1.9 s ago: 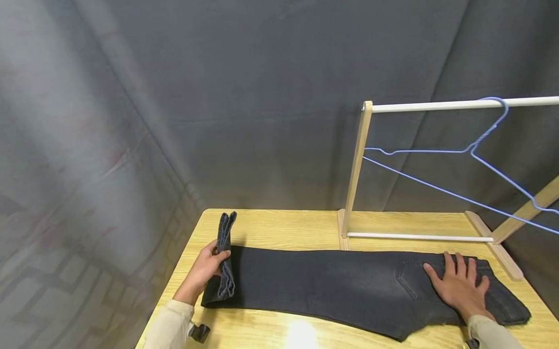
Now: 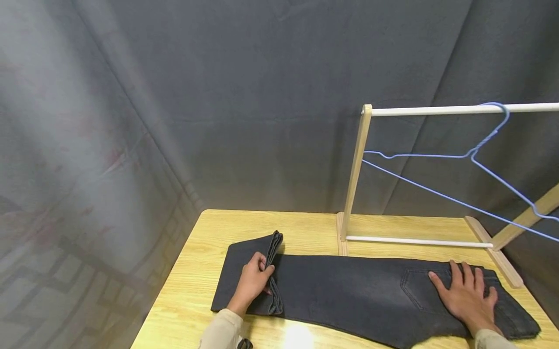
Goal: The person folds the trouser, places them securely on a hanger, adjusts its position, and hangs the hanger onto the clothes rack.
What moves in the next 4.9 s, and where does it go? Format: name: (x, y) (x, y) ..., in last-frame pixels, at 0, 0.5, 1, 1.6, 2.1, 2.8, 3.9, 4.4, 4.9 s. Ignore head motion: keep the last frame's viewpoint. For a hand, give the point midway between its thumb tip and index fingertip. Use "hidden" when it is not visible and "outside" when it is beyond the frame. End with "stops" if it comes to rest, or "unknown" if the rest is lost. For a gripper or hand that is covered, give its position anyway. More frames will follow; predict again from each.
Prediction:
left hand: (272, 269) (289, 272) (310, 282) (321, 290) (309, 317) (293, 312) (291, 311) (265, 301) (258, 301)

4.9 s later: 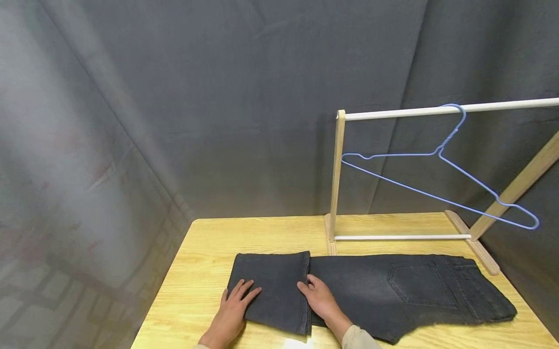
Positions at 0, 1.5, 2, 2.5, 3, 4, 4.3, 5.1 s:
dark gray denim trousers: (354, 290) (336, 288) (342, 290) (337, 290) (334, 291) (352, 290) stops
left hand: (251, 305) (257, 303) (264, 305) (254, 305) (249, 304) (263, 296) (266, 296) (268, 296)
right hand: (302, 283) (344, 269) (359, 292) (352, 291) (345, 285) (390, 284) (389, 285) (386, 268)

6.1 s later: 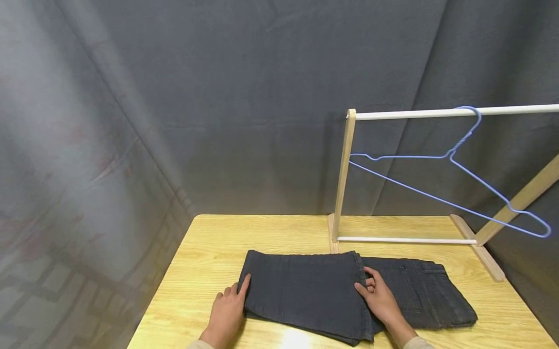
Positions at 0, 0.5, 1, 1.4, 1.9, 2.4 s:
dark gray denim trousers: (339, 293) (339, 292) (339, 293) (344, 288) (352, 293) (343, 292)
left hand: (246, 291) (247, 295) (248, 295) (254, 295) (262, 294) (252, 281)
right hand: (365, 278) (364, 282) (360, 278) (374, 265) (400, 282) (391, 283)

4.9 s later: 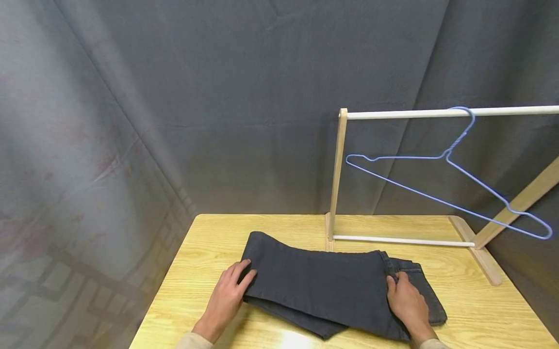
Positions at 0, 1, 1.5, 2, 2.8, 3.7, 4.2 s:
dark gray denim trousers: hidden (321, 290) (321, 291) (322, 289) (324, 291) (332, 295) (330, 295)

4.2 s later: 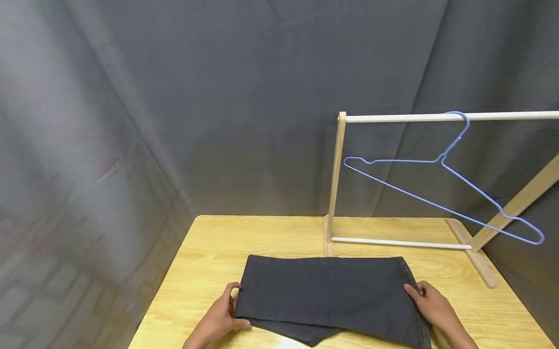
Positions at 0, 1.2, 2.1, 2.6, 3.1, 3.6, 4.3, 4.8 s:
left hand: (247, 310) (276, 284) (314, 299) (294, 294) (282, 291) (270, 287) (304, 292) (321, 296)
right hand: (414, 292) (379, 290) (313, 288) (340, 286) (360, 284) (376, 282) stops

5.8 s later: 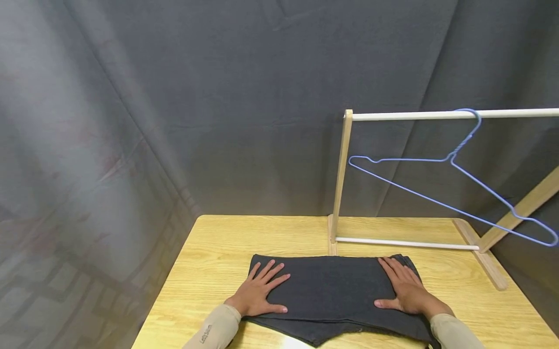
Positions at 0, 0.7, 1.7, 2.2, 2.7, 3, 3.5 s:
right hand: (381, 282) (346, 287) (331, 292) (355, 288) (382, 284) (384, 278) (414, 212)

